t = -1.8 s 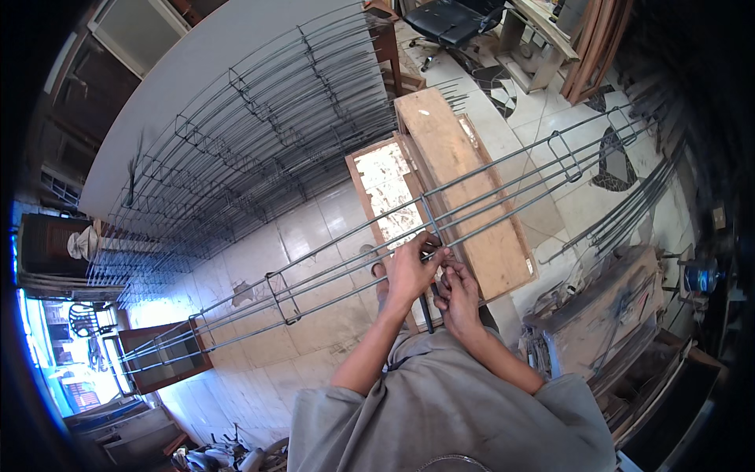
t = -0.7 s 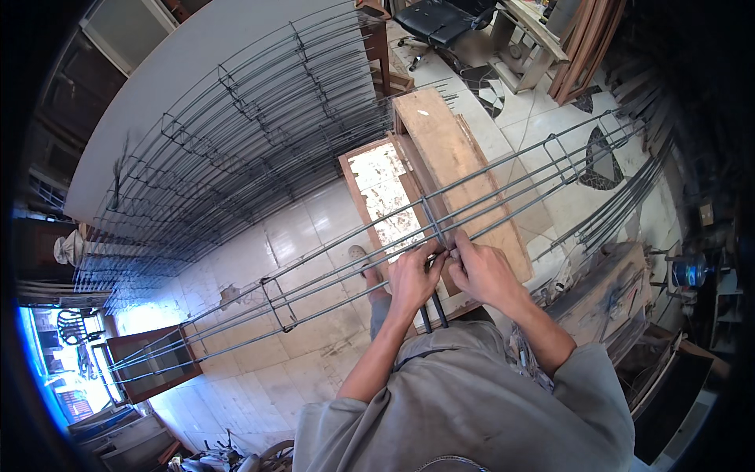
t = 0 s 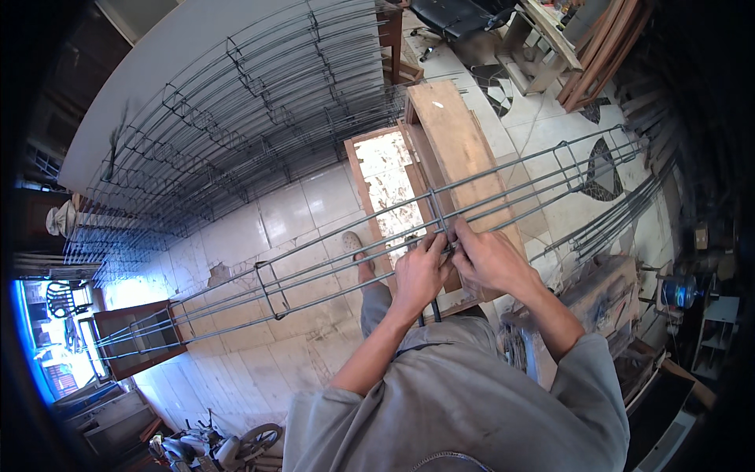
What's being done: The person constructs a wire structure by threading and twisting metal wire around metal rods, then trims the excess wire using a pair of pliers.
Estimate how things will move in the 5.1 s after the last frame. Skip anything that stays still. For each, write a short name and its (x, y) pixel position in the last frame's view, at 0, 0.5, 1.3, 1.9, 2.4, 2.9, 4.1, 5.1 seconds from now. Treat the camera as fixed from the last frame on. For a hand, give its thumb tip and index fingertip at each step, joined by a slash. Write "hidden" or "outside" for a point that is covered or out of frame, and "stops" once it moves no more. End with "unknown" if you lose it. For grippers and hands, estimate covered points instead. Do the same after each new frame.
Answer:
left hand: (449, 262)/(443, 239) (444, 260)/(437, 236) (453, 254)/(445, 245) (455, 254)/(442, 250) (447, 251)/(439, 247) (441, 248)/(432, 245) (436, 242)/(432, 240) (433, 248)/(424, 242)
right hand: (461, 254)/(458, 234) (458, 264)/(451, 236) (461, 233)/(460, 215) (449, 221)/(444, 200) (456, 213)/(459, 199) (466, 240)/(454, 222) (448, 268)/(452, 254) (451, 262)/(454, 254)

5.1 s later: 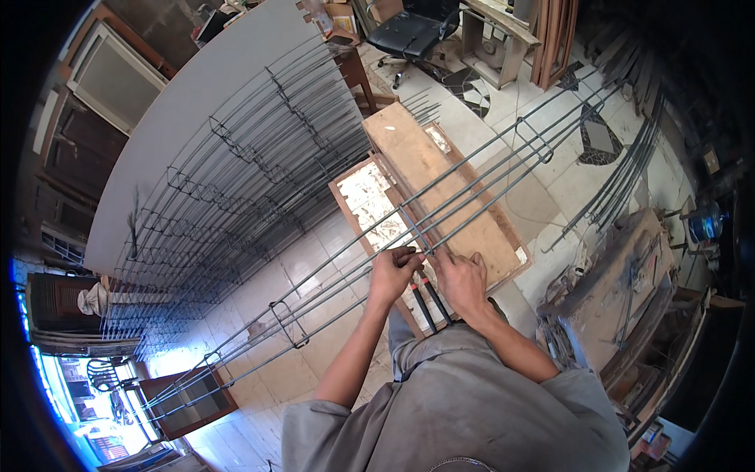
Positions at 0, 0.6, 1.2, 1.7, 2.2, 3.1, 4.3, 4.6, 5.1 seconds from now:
left hand: (421, 257)/(415, 253) (417, 255)/(418, 252) (421, 262)/(421, 254) (431, 259)/(430, 251) (431, 261)/(430, 253) (426, 273)/(428, 264) (416, 261)/(424, 247) stops
right hand: (440, 264)/(441, 256) (434, 267)/(436, 257) (431, 260)/(433, 249) (427, 236)/(425, 225) (424, 233)/(422, 222) (430, 234)/(436, 218) (422, 278)/(426, 241) (420, 270)/(423, 242) (426, 268)/(430, 254)

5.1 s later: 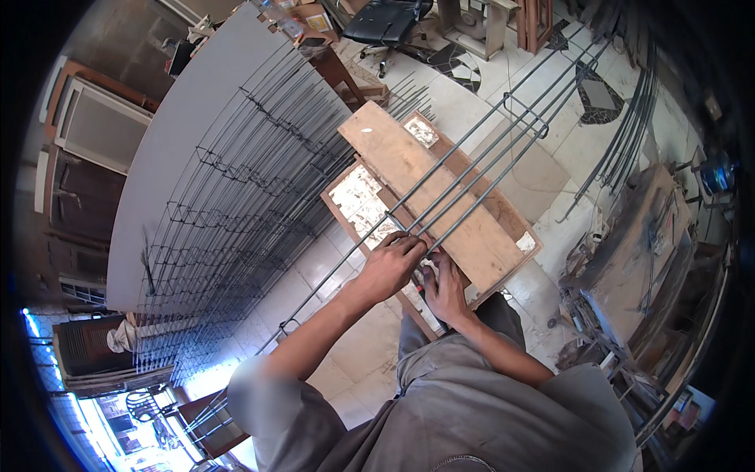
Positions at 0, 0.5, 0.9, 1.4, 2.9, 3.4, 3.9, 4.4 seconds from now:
thin tie wire: (427, 254) (431, 254) (436, 256) (438, 251) (433, 252) (438, 241) (433, 237) (439, 242)
left hand: (415, 262)/(423, 247) (423, 258)/(421, 251) (430, 262)/(425, 250) (433, 260)/(426, 246) (429, 257)/(426, 248) (436, 261)/(431, 251) (438, 260)/(431, 243) (435, 255)/(432, 249)
right hand: (428, 270)/(431, 255) (436, 263)/(437, 253) (440, 256)/(435, 253) (445, 248)/(438, 248) (438, 254)/(432, 263) (445, 255)/(450, 248) (442, 254)/(439, 246) (441, 255)/(437, 240)

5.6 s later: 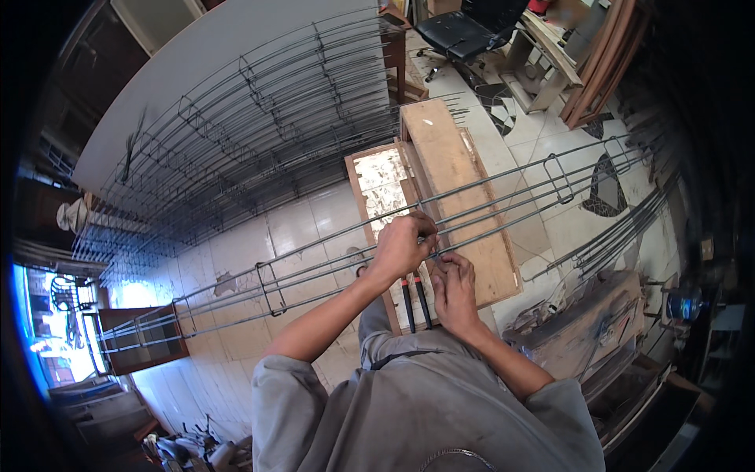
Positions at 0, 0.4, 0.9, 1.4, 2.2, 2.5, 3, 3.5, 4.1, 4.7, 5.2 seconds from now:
pliers with black and orange handles: (412, 283) (412, 283) (411, 306) (416, 295) (493, 281) (481, 263) (466, 256) (464, 250) (491, 252) (497, 250) (507, 249)
left hand: (435, 240)/(433, 235) (444, 250)/(445, 243) (430, 265)/(437, 249) (427, 256)/(436, 251) (454, 290)/(464, 292) (469, 272)/(483, 275) (466, 271)/(478, 275) (481, 290)/(480, 284) (505, 269)/(503, 231) (452, 279)/(442, 262) (453, 271)/(444, 261)
right hand: (439, 280)/(441, 263) (403, 288)/(425, 260) (411, 323)/(422, 305) (412, 318)/(418, 300) (530, 353)/(525, 312) (524, 324)/(515, 284) (514, 286)/(510, 271) (508, 272)/(512, 260) (529, 255)/(501, 228) (531, 262)/(535, 243) (540, 259)/(538, 240)

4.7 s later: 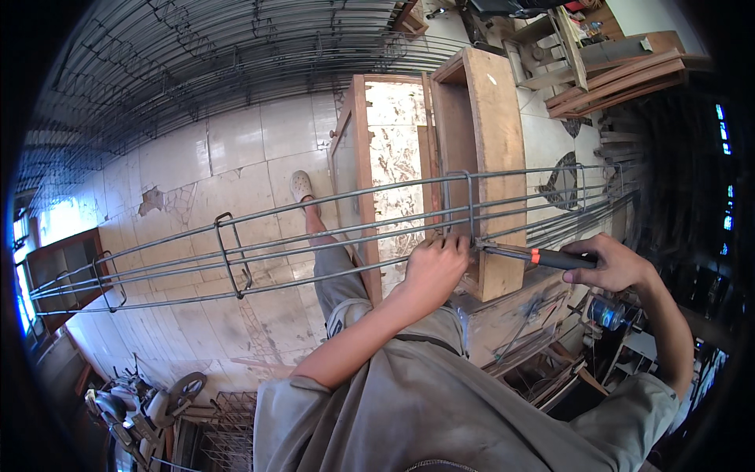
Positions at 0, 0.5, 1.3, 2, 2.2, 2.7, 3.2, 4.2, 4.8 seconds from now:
pliers with black and orange handles: (533, 256) (533, 252) (543, 283) (545, 285) (545, 288) (547, 279) (550, 270) (509, 303) (492, 274)
left hand: (463, 263)/(456, 242) (467, 256)/(458, 242) (534, 280)/(544, 260) (530, 279)/(543, 262) (529, 282)/(546, 261) (534, 283)/(551, 263) (536, 274)/(552, 249) (495, 347)/(503, 328) (339, 325)/(333, 314)
right hand: (567, 282)/(565, 258) (565, 275)/(558, 250) (565, 309)/(571, 270) (568, 316)/(568, 282) (576, 314)/(578, 276) (563, 299)/(570, 309) (583, 278)/(580, 252) (507, 337)/(506, 328) (482, 311)/(502, 292)

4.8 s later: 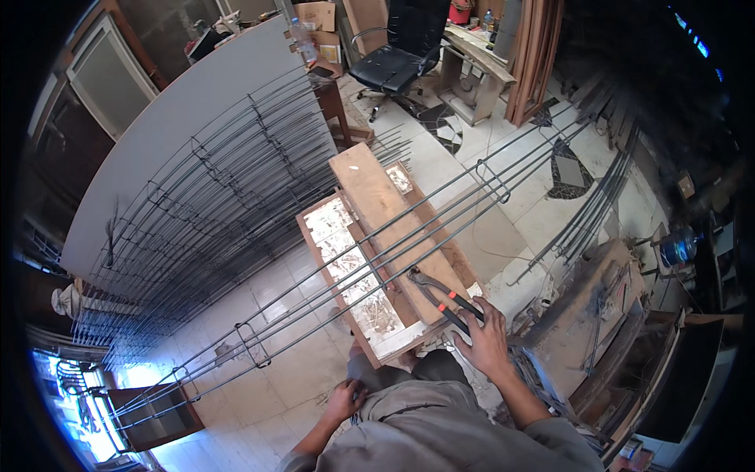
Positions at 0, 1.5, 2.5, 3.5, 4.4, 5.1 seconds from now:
long steel rod cage: (380, 260) (380, 260) (380, 260) (380, 260) (144, 414) (142, 410)
left hand: (367, 394)/(362, 388) (334, 464)/(321, 456) (244, 456)/(245, 452) (205, 434)/(211, 434) (145, 424)/(151, 420) (144, 422)/(151, 418)
right hand: (458, 336)/(464, 311) (365, 410)/(370, 402) (111, 269)/(110, 263) (127, 241)/(126, 234) (155, 407)/(147, 392) (168, 426)/(161, 411)

